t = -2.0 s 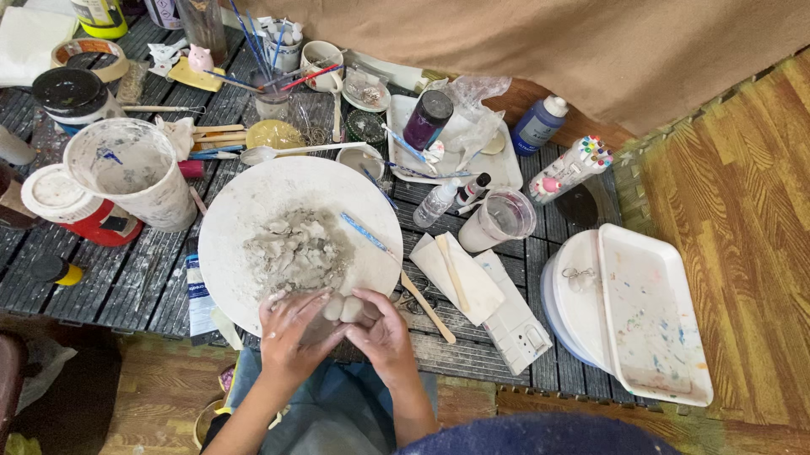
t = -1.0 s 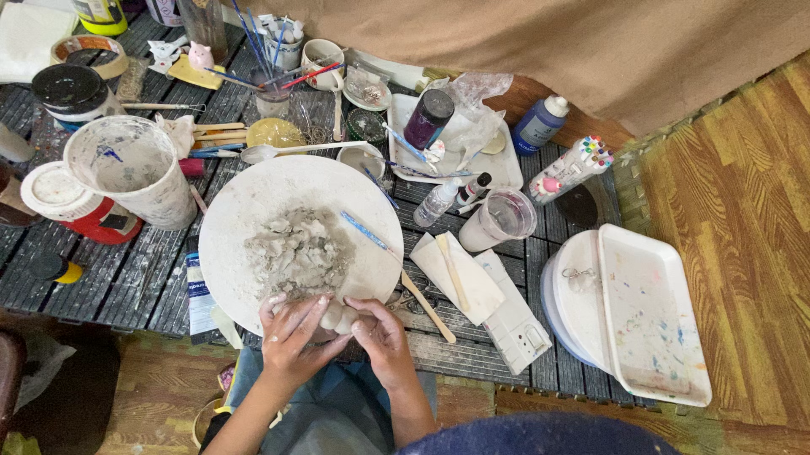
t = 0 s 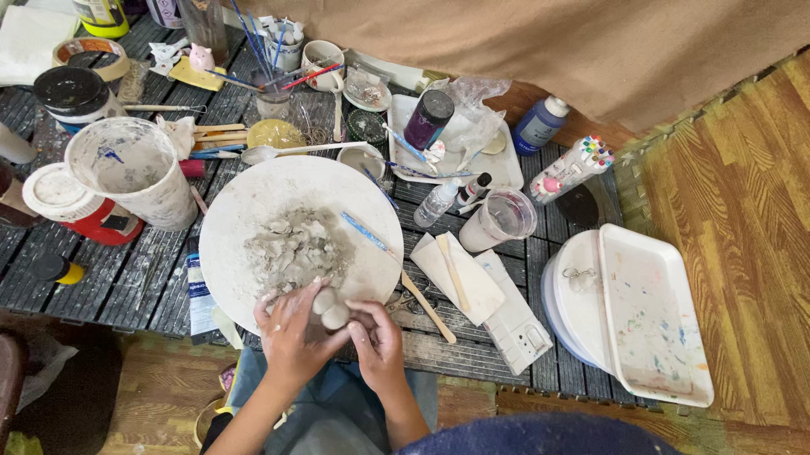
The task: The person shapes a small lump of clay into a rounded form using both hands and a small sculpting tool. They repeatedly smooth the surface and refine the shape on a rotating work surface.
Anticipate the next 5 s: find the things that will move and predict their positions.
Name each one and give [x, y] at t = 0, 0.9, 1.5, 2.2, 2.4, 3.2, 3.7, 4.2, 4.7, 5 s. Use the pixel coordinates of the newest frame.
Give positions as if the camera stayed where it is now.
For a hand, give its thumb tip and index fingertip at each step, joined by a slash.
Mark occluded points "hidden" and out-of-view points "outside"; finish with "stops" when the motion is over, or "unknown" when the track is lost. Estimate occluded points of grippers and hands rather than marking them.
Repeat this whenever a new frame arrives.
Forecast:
rounded two-lobed gray clay figure: [330, 310] [346, 310] [342, 313] [348, 316] [349, 320] [338, 313] [317, 310] [310, 320] [325, 312] [288, 299]
left hand: [352, 325]/[319, 281] [355, 335]/[333, 289] [344, 328]/[321, 286] [345, 336]/[339, 299] [345, 339]/[341, 305] [338, 332]/[327, 298] [334, 326]/[319, 284] [326, 334]/[294, 280] [328, 336]/[311, 282] [296, 326]/[270, 270]
right hand: [350, 324]/[349, 305] [360, 314]/[350, 295] [356, 321]/[349, 296] [359, 320]/[357, 293] [362, 322]/[358, 301] [376, 310]/[354, 294] [355, 307]/[333, 285] [335, 315]/[329, 300] [336, 328]/[346, 311] [336, 283]/[335, 271]

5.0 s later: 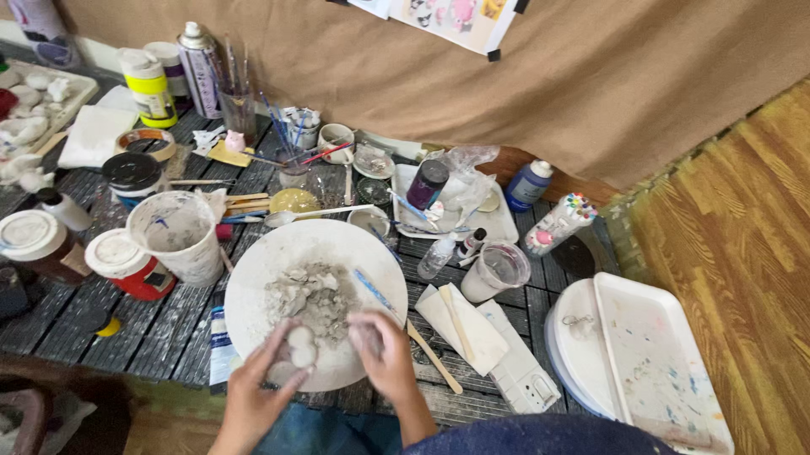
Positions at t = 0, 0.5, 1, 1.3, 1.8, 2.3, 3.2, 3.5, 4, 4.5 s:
rounded two-lobed gray clay figure: [302, 348] [286, 339] [294, 340] [302, 343] [332, 324] [319, 322] [316, 316] [309, 315] stops
blue-handled sculpting tool: [375, 292] [375, 292] [375, 292] [375, 292] [375, 292] [375, 292] [373, 293] [353, 278] stops
left hand: [309, 374]/[288, 319] [295, 363]/[270, 318] [303, 364]/[280, 321] [316, 361]/[291, 317] [341, 346]/[326, 305] [329, 343]/[308, 303] [326, 336]/[307, 296] [323, 336]/[300, 294] stops
right hand: [348, 331]/[347, 320] [336, 286]/[340, 279] [343, 291]/[343, 285] [354, 289]/[361, 279] [369, 288]/[362, 279] [355, 298]/[352, 292] [377, 304]/[382, 286] [343, 311]/[350, 294] [337, 309]/[335, 299] [353, 289]/[363, 276]

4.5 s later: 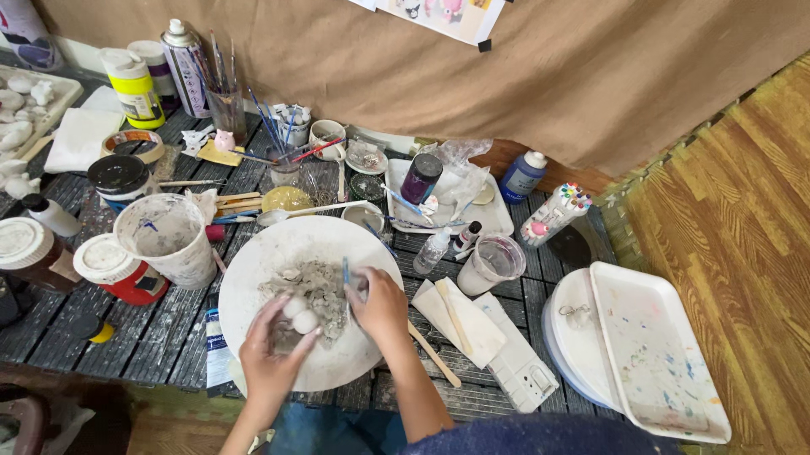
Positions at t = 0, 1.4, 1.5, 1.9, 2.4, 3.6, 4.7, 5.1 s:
rounded two-lobed gray clay figure: [300, 316] [316, 321] [316, 321] [323, 324] [327, 325] [325, 323] [323, 325] [310, 319]
blue-handled sculpting tool: [347, 274] [391, 314] [390, 312] [397, 332] [389, 330] [386, 325] [398, 320] [400, 325]
left hand: [316, 331]/[286, 295] [329, 343]/[307, 301] [330, 344]/[308, 299] [331, 346]/[320, 302] [334, 346]/[327, 307] [332, 344]/[327, 304] [334, 347]/[320, 303] [323, 339]/[296, 299]
right hand: [347, 286]/[357, 274] [405, 308]/[375, 315] [396, 309]/[368, 320] [371, 323]/[369, 321] [359, 328]/[358, 330] [357, 325]/[357, 329] [375, 316]/[373, 317] [369, 320]/[369, 318]

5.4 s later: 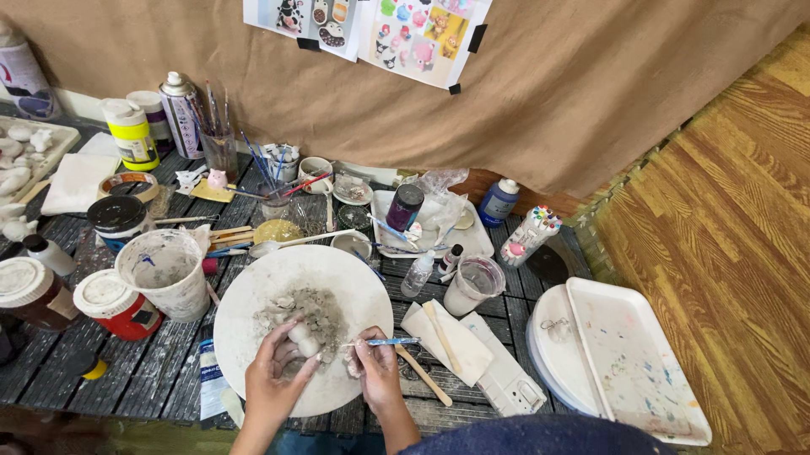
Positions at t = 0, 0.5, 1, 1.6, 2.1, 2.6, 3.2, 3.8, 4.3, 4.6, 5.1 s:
rounded two-lobed gray clay figure: [304, 339] [319, 343] [323, 347] [321, 350] [323, 353] [323, 351] [321, 351] [322, 351] [323, 351] [322, 353] [316, 351]
blue-handled sculpting tool: [385, 341] [382, 341] [379, 338] [374, 345] [381, 340] [375, 339] [374, 337] [373, 338] [374, 335] [399, 321] [350, 288]
left hand: [316, 360]/[292, 322] [325, 366]/[314, 326] [328, 367]/[320, 327] [326, 371]/[319, 329] [331, 376]/[324, 331] [330, 372]/[323, 329] [330, 372]/[322, 329] [328, 372]/[322, 330] [330, 373]/[324, 329] [333, 372]/[321, 329] [328, 372]/[311, 329]
right hand: [360, 341]/[360, 343] [359, 342]/[360, 342] [353, 340]/[354, 345] [345, 353]/[348, 351] [360, 345]/[357, 348] [350, 348]/[350, 351] [349, 347]/[349, 352] [348, 348]/[349, 352] [353, 345]/[351, 351] [376, 322]/[368, 333] [349, 334]/[355, 326]

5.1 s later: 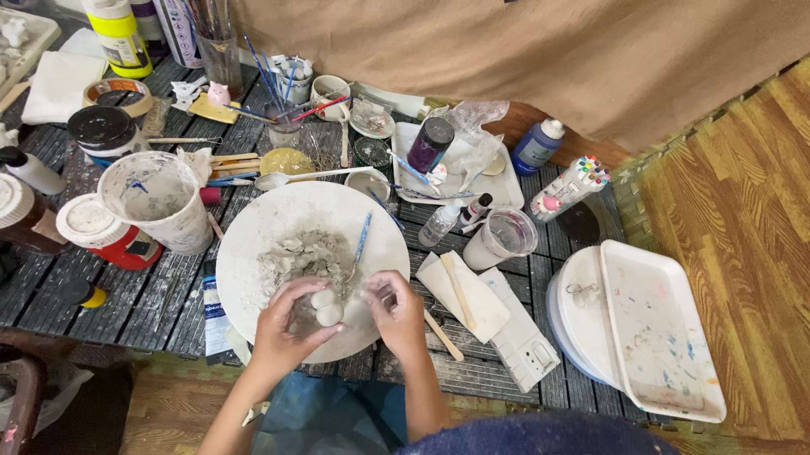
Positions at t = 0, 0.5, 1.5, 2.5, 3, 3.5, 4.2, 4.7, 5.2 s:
rounded two-lobed gray clay figure: [327, 307] [267, 290] [286, 295] [300, 297] [301, 296] [302, 296] [313, 300] [332, 308] [332, 309]
small pinch of gray clay: hidden hidden [357, 263] [352, 289] [356, 285] [364, 281] [369, 272] [362, 285] [361, 283]
left hand: [339, 329]/[322, 285] [277, 301]/[256, 268] [298, 311]/[272, 274] [317, 315]/[290, 276] [319, 315]/[293, 274] [319, 314]/[293, 275] [330, 318]/[302, 278] [344, 327]/[329, 288] [343, 327]/[328, 289]
right hand: [363, 290]/[370, 282] [327, 267]/[331, 247] [358, 263]/[367, 255] [349, 286]/[359, 274] [355, 285]/[365, 276] [365, 280]/[367, 270] [374, 275]/[373, 263] [364, 286]/[370, 278] [369, 282]/[373, 272]

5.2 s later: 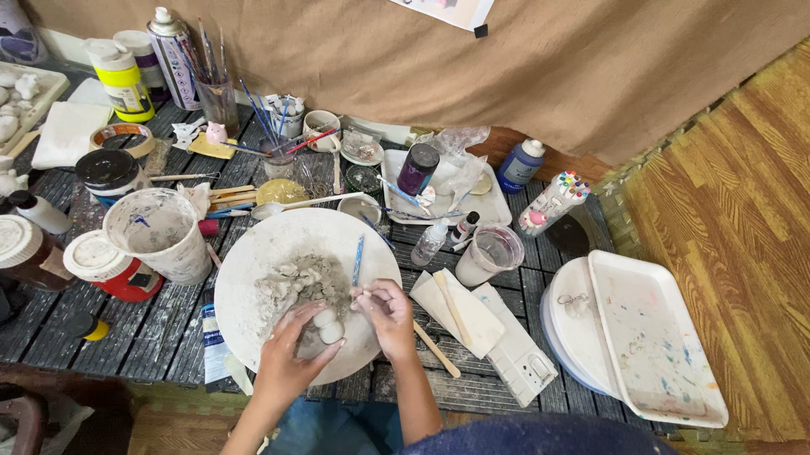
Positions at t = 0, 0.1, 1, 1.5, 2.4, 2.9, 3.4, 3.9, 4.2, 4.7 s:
right hand: [363, 299]/[367, 290] [361, 299]/[363, 295] [367, 294]/[359, 291] [362, 300]/[359, 291] [360, 307]/[363, 296] [362, 299]/[355, 299] [362, 300]/[351, 302] [358, 303]/[352, 292] [362, 303]/[359, 294] [362, 303]/[362, 299]

